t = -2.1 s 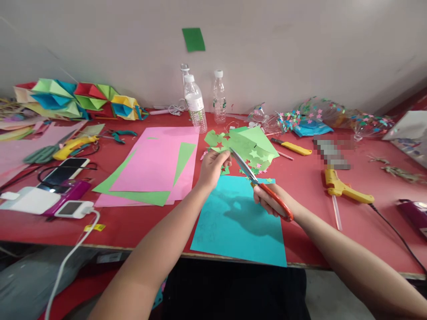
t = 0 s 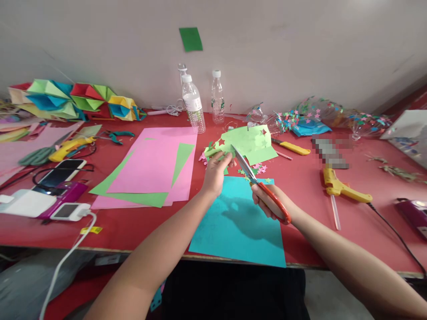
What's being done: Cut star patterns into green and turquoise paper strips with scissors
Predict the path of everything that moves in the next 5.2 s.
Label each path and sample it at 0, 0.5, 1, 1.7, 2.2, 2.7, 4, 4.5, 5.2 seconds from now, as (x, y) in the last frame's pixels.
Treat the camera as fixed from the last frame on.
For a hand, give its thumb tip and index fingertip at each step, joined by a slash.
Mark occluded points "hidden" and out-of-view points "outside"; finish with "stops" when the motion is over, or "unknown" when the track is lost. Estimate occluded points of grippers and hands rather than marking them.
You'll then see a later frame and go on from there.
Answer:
green paper with star cutouts: (241, 142) (241, 142) (241, 146) (229, 145) stops
left hand: (232, 153)/(230, 163) (231, 152)/(229, 163) (228, 151)/(224, 161) (223, 149)/(223, 155) (225, 151)/(223, 159) stops

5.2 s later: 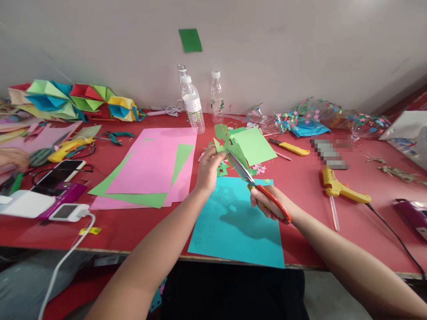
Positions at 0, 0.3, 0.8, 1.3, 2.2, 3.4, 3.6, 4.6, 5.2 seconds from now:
green paper with star cutouts: (230, 147) (238, 152) (239, 153) (238, 152) (230, 147) (232, 154) stops
left hand: (224, 153)/(225, 158) (228, 155)/(231, 154) (229, 157)/(228, 161) (228, 155)/(226, 159) (224, 151)/(226, 153) (221, 154)/(218, 164) (221, 154)/(216, 163) (222, 152)/(223, 161) (224, 153)/(225, 161)

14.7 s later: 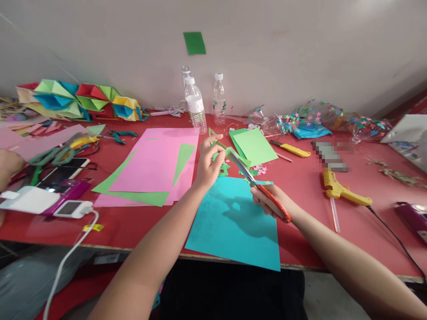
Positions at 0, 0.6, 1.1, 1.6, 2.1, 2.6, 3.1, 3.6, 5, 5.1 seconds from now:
green paper with star cutouts: (231, 152) (230, 153) (229, 152) (229, 152) (229, 151) (229, 152) (229, 152) (231, 153) (237, 159) (236, 159)

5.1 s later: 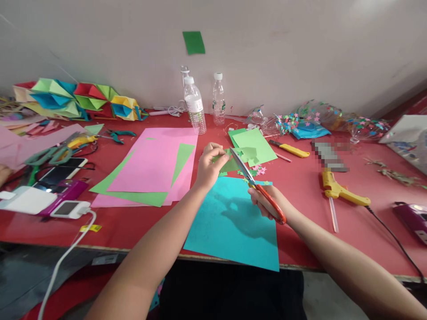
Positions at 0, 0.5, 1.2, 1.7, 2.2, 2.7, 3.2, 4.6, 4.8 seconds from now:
red-handled scissors: (255, 185) (275, 169) (276, 167) (274, 168) (277, 168) (258, 184) stops
green paper with star cutouts: (236, 159) (248, 176) (249, 178) (250, 176) (249, 174) (221, 149) stops
left hand: (227, 154)/(226, 159) (245, 167)/(243, 172) (242, 176)/(240, 179) (251, 173)/(250, 173) (255, 177)/(254, 179) (232, 153)/(229, 156) (235, 155)/(233, 159) (234, 155)/(231, 157) (230, 152)/(230, 154)
right hand: (244, 189)/(256, 203) (256, 179)/(264, 194) (261, 179)/(268, 193) (258, 179)/(264, 193) (259, 176)/(265, 191) (246, 192)/(259, 199) (246, 191)/(258, 201) (246, 188)/(260, 200) (246, 187)/(259, 201)

